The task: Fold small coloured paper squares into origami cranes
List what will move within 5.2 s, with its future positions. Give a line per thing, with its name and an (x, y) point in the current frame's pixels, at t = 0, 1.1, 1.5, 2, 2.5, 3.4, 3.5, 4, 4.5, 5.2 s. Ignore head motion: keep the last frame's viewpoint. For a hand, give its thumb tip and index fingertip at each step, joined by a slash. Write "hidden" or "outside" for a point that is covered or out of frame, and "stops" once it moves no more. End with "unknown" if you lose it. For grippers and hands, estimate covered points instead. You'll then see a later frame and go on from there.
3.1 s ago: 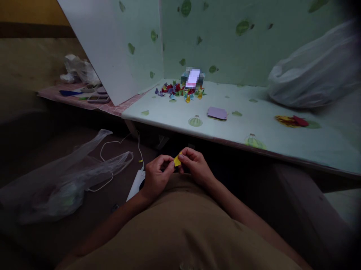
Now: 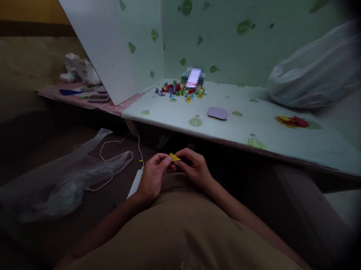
left hand: (173, 157)/(170, 160) (176, 159)/(173, 162) (175, 159)/(171, 162) (175, 159)/(166, 157) (175, 159)/(170, 152) (173, 162)/(171, 155) (173, 163)/(170, 156) (171, 162)/(168, 162) stops
right hand: (175, 162)/(175, 160) (176, 157)/(180, 161) (176, 157)/(180, 161) (176, 158)/(180, 156) (179, 156)/(183, 155) (175, 162)/(174, 162) (175, 161)/(175, 162) (175, 161)/(177, 164) (177, 160)/(178, 162) (175, 161)/(177, 160)

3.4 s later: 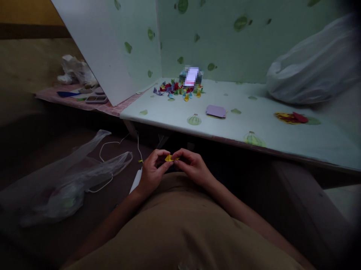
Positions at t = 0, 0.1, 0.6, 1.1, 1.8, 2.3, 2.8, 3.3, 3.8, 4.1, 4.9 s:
left hand: (172, 162)/(170, 155) (172, 162)/(169, 156) (170, 162)/(167, 162) (170, 163)/(168, 163) (167, 163)/(169, 162) (170, 163)/(169, 157) (171, 163)/(170, 157) (170, 162)/(169, 159) (169, 161)/(168, 158) stops

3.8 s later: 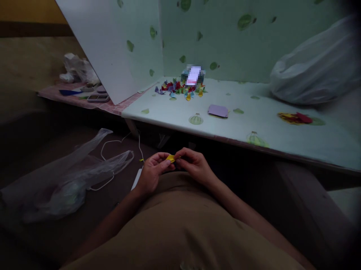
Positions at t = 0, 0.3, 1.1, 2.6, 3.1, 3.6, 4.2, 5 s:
left hand: (171, 160)/(170, 157) (172, 160)/(169, 158) (172, 161)/(168, 156) (174, 158)/(171, 167) (174, 159)/(169, 168) (175, 160)/(170, 170) (174, 159)/(170, 170) (176, 161)/(173, 169)
right hand: (175, 160)/(175, 161) (175, 160)/(174, 157) (174, 160)/(176, 159) (174, 160)/(179, 167) (175, 159)/(181, 167) stops

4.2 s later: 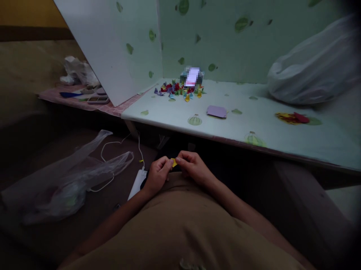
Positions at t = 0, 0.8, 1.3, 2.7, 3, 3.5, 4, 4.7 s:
left hand: (173, 160)/(169, 170) (176, 161)/(172, 169) (179, 163)/(176, 168) (173, 160)/(170, 157) stops
right hand: (175, 158)/(181, 166) (175, 156)/(181, 166) (180, 152)/(180, 161) (175, 156)/(176, 159) (174, 159)/(175, 160) (174, 159)/(175, 161) (176, 159)/(178, 161) (175, 162)/(172, 160)

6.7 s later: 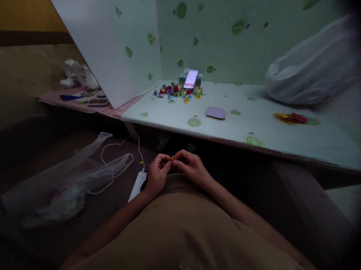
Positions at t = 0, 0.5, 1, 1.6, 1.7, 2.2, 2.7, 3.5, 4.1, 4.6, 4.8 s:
yellow folded origami paper: (173, 159) (174, 161) (174, 161) (174, 159) (173, 157) (175, 156) (176, 158) (176, 164) (176, 168) stops
right hand: (172, 163)/(174, 163) (174, 158)/(175, 163) (174, 160)/(175, 163) (176, 160)/(177, 162) (177, 158)/(178, 161) (179, 158)/(181, 160) (177, 158)/(182, 164) (175, 157)/(176, 162) (174, 161)/(178, 164) stops

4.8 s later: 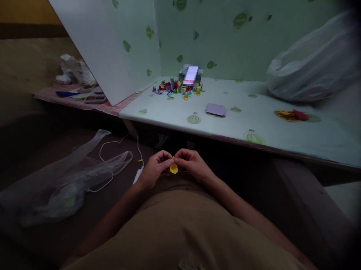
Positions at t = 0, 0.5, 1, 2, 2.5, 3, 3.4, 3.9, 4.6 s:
yellow folded origami paper: (174, 167) (172, 159) (171, 154) (171, 157) (172, 158) (175, 160) (176, 162) stops
left hand: (176, 160)/(172, 161) (168, 152)/(165, 155) (168, 154)/(164, 152) (171, 156)/(170, 154) (173, 158)/(169, 155) (174, 158)/(169, 154) (174, 157)/(173, 159) (175, 157)/(174, 159) (178, 161)/(175, 160)
right hand: (173, 159)/(176, 162) (177, 154)/(176, 156) (172, 158)/(175, 154) (173, 159)/(169, 157) (171, 159)/(169, 161) (173, 157)/(173, 160) (175, 157)/(175, 160) stops

